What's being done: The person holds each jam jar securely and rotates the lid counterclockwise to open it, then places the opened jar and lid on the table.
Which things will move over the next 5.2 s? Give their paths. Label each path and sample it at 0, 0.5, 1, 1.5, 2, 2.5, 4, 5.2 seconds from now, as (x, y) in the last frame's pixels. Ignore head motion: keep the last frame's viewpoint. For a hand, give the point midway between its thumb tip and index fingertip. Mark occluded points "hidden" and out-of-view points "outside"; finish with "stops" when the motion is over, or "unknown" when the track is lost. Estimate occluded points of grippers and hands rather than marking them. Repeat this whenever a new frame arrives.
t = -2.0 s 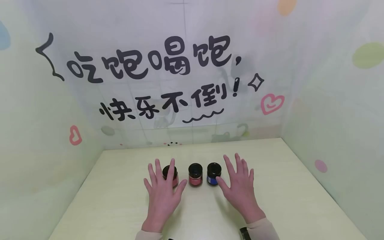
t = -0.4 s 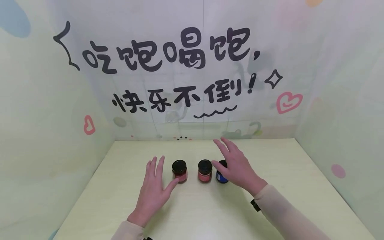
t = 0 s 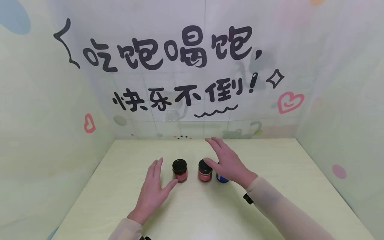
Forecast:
left hand: (164, 169) (164, 169) (166, 169) (168, 168) (173, 170) (176, 171) (176, 169) (181, 169)
right hand: (200, 149) (191, 149) (184, 150) (181, 153) (180, 158) (179, 162) (179, 161) (186, 162)

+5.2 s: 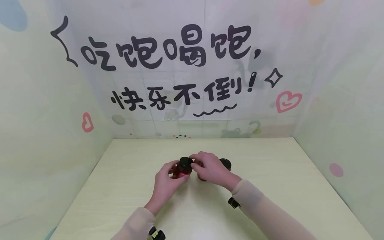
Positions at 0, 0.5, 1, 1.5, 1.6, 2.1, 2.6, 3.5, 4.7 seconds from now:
glass jam jar with pink-red label: (182, 171) (188, 173) (193, 174) (200, 177) (201, 177) (203, 178) (203, 179) stops
black jar lid with white lining: (186, 164) (193, 166) (200, 168) (208, 171) (208, 171) (210, 171) stops
left hand: (181, 168) (186, 169) (193, 173) (202, 176) (202, 176) (203, 177) (205, 178) (204, 179) (203, 181)
right hand: (185, 161) (191, 164) (194, 165) (200, 168) (201, 168) (202, 167) (202, 167) (202, 169) (201, 171)

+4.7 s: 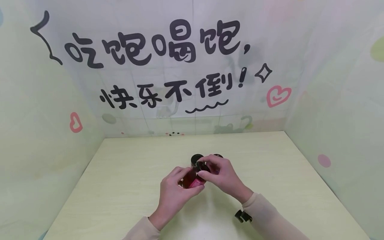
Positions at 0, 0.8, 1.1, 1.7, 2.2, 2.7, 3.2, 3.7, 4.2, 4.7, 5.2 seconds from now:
glass jam jar with pink-red label: (194, 178) (193, 179) (194, 179) (194, 181) (193, 182) (192, 183) (193, 184) (193, 185) (192, 186) stops
black jar lid with white lining: (203, 170) (202, 170) (202, 171) (203, 172) (202, 173) (202, 174) (202, 175) (202, 176) (202, 177) stops
left hand: (195, 178) (193, 179) (194, 179) (194, 180) (193, 181) (193, 182) (193, 183) (193, 185) stops
right hand: (193, 168) (194, 167) (194, 167) (194, 169) (193, 170) (193, 172) (194, 172) (193, 173) (193, 174) (193, 175) (197, 176)

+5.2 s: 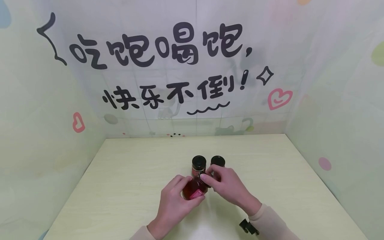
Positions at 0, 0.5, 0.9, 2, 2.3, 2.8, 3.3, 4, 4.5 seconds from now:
right hand: (198, 177) (197, 179) (196, 179) (196, 181) (196, 180) (198, 179) (198, 182) (198, 182) (196, 184)

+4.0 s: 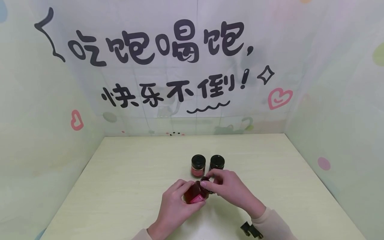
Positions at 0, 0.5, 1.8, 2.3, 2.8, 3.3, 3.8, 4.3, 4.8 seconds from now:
glass jam jar with pink-red label: (196, 193) (195, 194) (193, 193) (189, 191) (185, 189) (177, 186) (167, 183) (157, 180) (147, 176)
black jar lid with white lining: (206, 185) (206, 186) (208, 186) (209, 187) (214, 189) (226, 188) (233, 191) (240, 188) (246, 187)
left hand: (196, 194) (195, 195) (192, 193) (187, 191) (183, 190) (175, 187) (166, 184) (157, 180) (147, 175)
right hand: (197, 182) (196, 184) (198, 185) (200, 187) (206, 190) (218, 190) (227, 190) (235, 188) (240, 185)

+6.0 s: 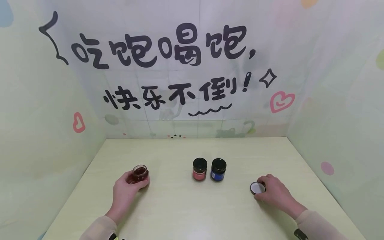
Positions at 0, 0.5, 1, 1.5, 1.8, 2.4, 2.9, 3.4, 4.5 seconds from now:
left hand: (138, 175) (138, 175) (138, 175) (137, 175) (135, 171) (134, 168) (135, 164) (142, 160) (165, 162)
right hand: (250, 190) (250, 190) (250, 190) (250, 190) (250, 190) (250, 183) (247, 172) (240, 161) (213, 151)

